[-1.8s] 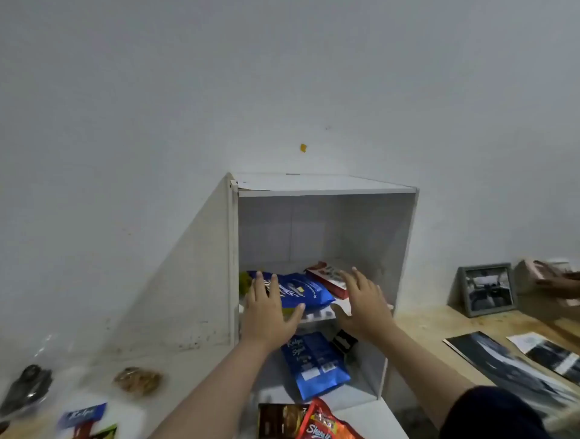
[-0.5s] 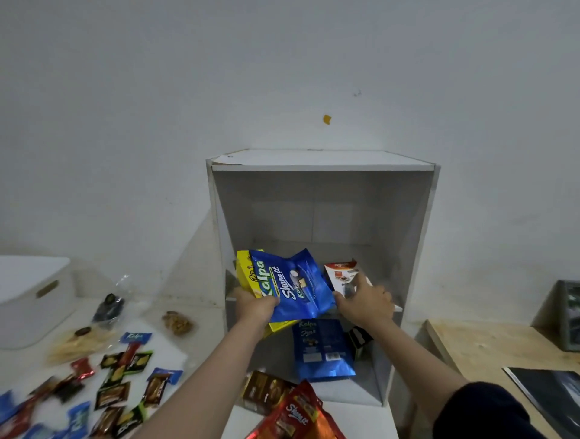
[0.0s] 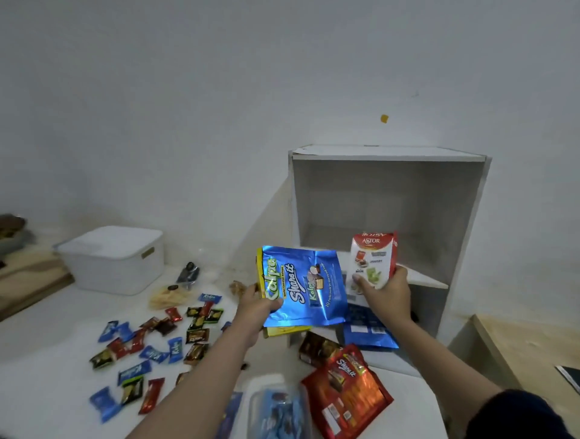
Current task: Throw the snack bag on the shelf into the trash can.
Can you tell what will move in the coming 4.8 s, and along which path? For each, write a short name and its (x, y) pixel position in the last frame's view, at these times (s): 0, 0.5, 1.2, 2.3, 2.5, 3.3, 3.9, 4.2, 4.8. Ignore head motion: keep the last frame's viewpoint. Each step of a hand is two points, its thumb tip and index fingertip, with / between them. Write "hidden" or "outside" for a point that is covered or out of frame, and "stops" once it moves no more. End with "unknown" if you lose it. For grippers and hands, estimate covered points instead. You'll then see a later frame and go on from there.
blue and yellow snack bags: (301, 288) outside outside outside outside hidden hidden hidden hidden
red and white snack box: (372, 266) (103, 368) outside outside outside hidden hidden hidden hidden
left hand: (282, 303)/(275, 290) outside outside outside outside outside (218, 387)/(214, 376) (285, 380)/(274, 365) (346, 370)/(333, 332)
right hand: (357, 278)/(381, 271) (100, 369)/(135, 352) outside outside outside outside (247, 413)/(270, 403) (330, 415)/(352, 414) (372, 335)/(393, 349)

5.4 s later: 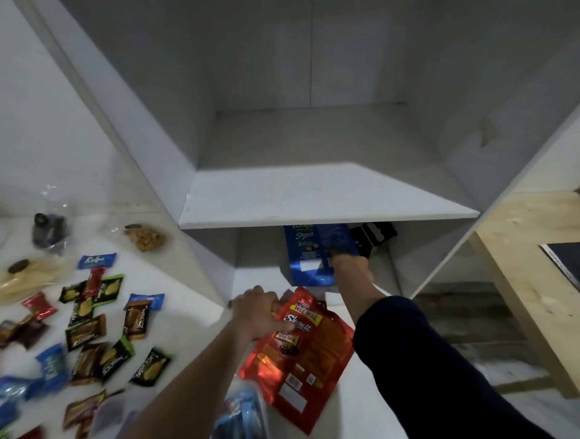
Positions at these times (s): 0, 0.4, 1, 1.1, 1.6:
red snack bag with brown packet: (299, 353) (300, 355) (274, 338) (269, 348) outside
blue snack bag with black packet: (321, 252) (319, 250) (329, 264) (331, 281) (301, 422)
left hand: (294, 325)/(279, 307) (300, 328)/(281, 299) (270, 316)/(245, 290) (257, 322)/(229, 301) outside
right hand: (331, 258)/(345, 267) (330, 254)/(333, 252) (331, 270)/(344, 272) (334, 287)/(347, 284) (320, 438)/(340, 401)

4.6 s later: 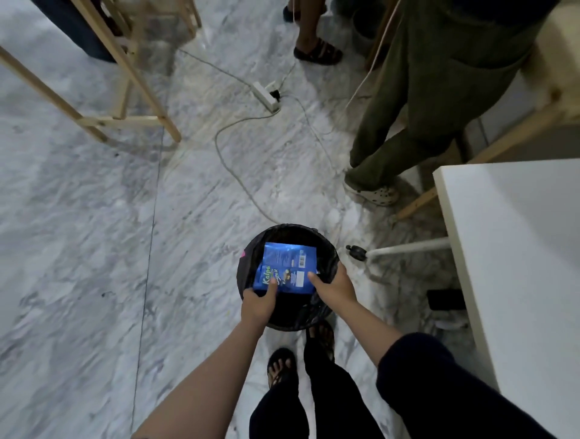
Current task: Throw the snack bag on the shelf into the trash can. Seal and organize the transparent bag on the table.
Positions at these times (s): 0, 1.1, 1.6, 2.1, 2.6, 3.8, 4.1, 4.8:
blue snack bag with black packet: (287, 268) (309, 346) (309, 346) hidden hidden hidden hidden hidden
left hand: (278, 276)/(267, 290) outside outside unknown
right hand: (306, 271)/(336, 261) outside unknown

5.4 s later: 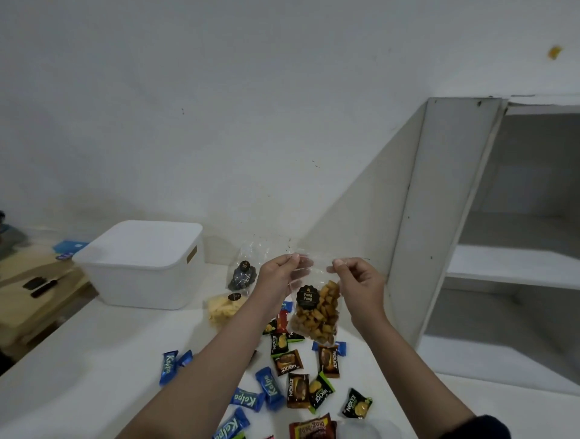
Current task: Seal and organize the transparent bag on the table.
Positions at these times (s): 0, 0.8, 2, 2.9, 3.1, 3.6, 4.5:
clear bag of brown snacks: (315, 310) (335, 303) (316, 303) (310, 300) (305, 297) (291, 302) (286, 301)
left hand: (298, 255)/(308, 257) (318, 259)/(320, 260) (318, 264)/(320, 265) (309, 258)/(309, 260) (303, 253)/(304, 253) (287, 254)/(289, 257) (272, 258)/(274, 257)
right hand: (336, 261)/(334, 269) (358, 261)/(352, 264) (326, 266)/(328, 273) (317, 262)/(325, 271) (308, 259)/(316, 270) (295, 265)/(317, 281) (313, 260)/(317, 277)

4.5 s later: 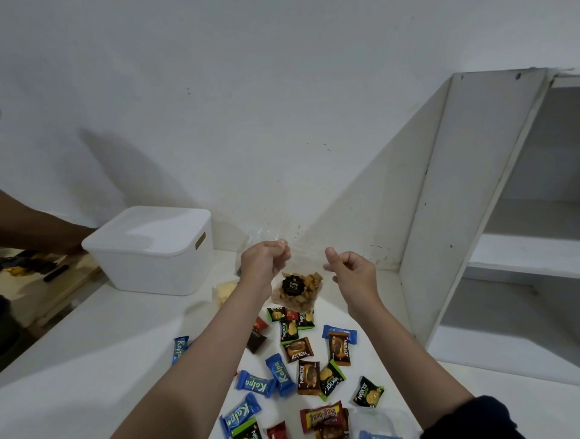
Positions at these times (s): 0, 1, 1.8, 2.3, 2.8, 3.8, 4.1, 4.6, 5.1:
clear bag of brown snacks: (298, 290) (299, 314) (323, 312) (316, 324) (308, 316) (308, 311) (316, 310) (357, 310) (369, 309)
left hand: (283, 245)/(285, 245) (296, 259)/(293, 260) (313, 283)/(316, 285) (318, 280)/(313, 287) (310, 290)/(309, 285) (301, 272)/(298, 271) (310, 311)/(305, 303) (346, 312)/(346, 310) (345, 317)/(342, 310)
right hand: (327, 248)/(332, 266) (310, 282)/(311, 287) (320, 289)/(315, 293) (320, 290)/(315, 293) (322, 291)/(314, 288) (320, 304)/(316, 296) (329, 295)/(334, 289) (367, 308)/(369, 298) (366, 311)/(368, 301)

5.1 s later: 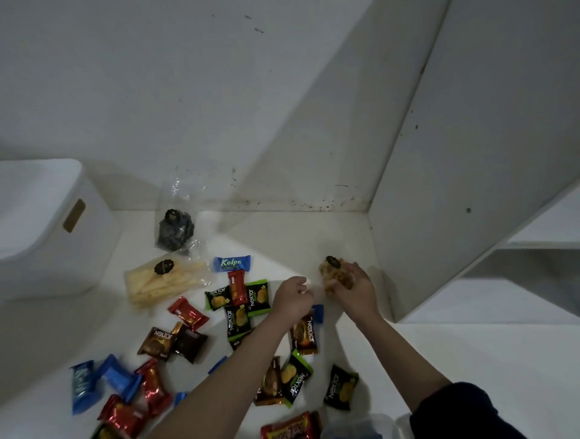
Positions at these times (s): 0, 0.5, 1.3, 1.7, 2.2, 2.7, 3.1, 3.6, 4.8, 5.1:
clear bag of yellow sticks: (163, 279) (163, 279) (164, 288) (119, 307) (55, 346) (70, 348) (54, 364) (34, 361) (18, 364) (18, 362)
left hand: (307, 293)/(303, 279) (192, 295)/(193, 284) (142, 312)/(143, 271) (84, 286)/(100, 272) (45, 321)/(68, 298) (38, 296)/(46, 294) (30, 291)/(23, 299) (22, 292)/(5, 308) (5, 300)/outside (7, 287)/outside
right hand: (334, 284)/(335, 268) (228, 286)/(243, 275) (162, 277)/(184, 285) (116, 292)/(131, 274) (66, 299)/(58, 298) (78, 316)/(65, 319) (93, 304)/(92, 307) (39, 300)/(56, 303) (18, 306)/(14, 310) (9, 305)/(19, 310)

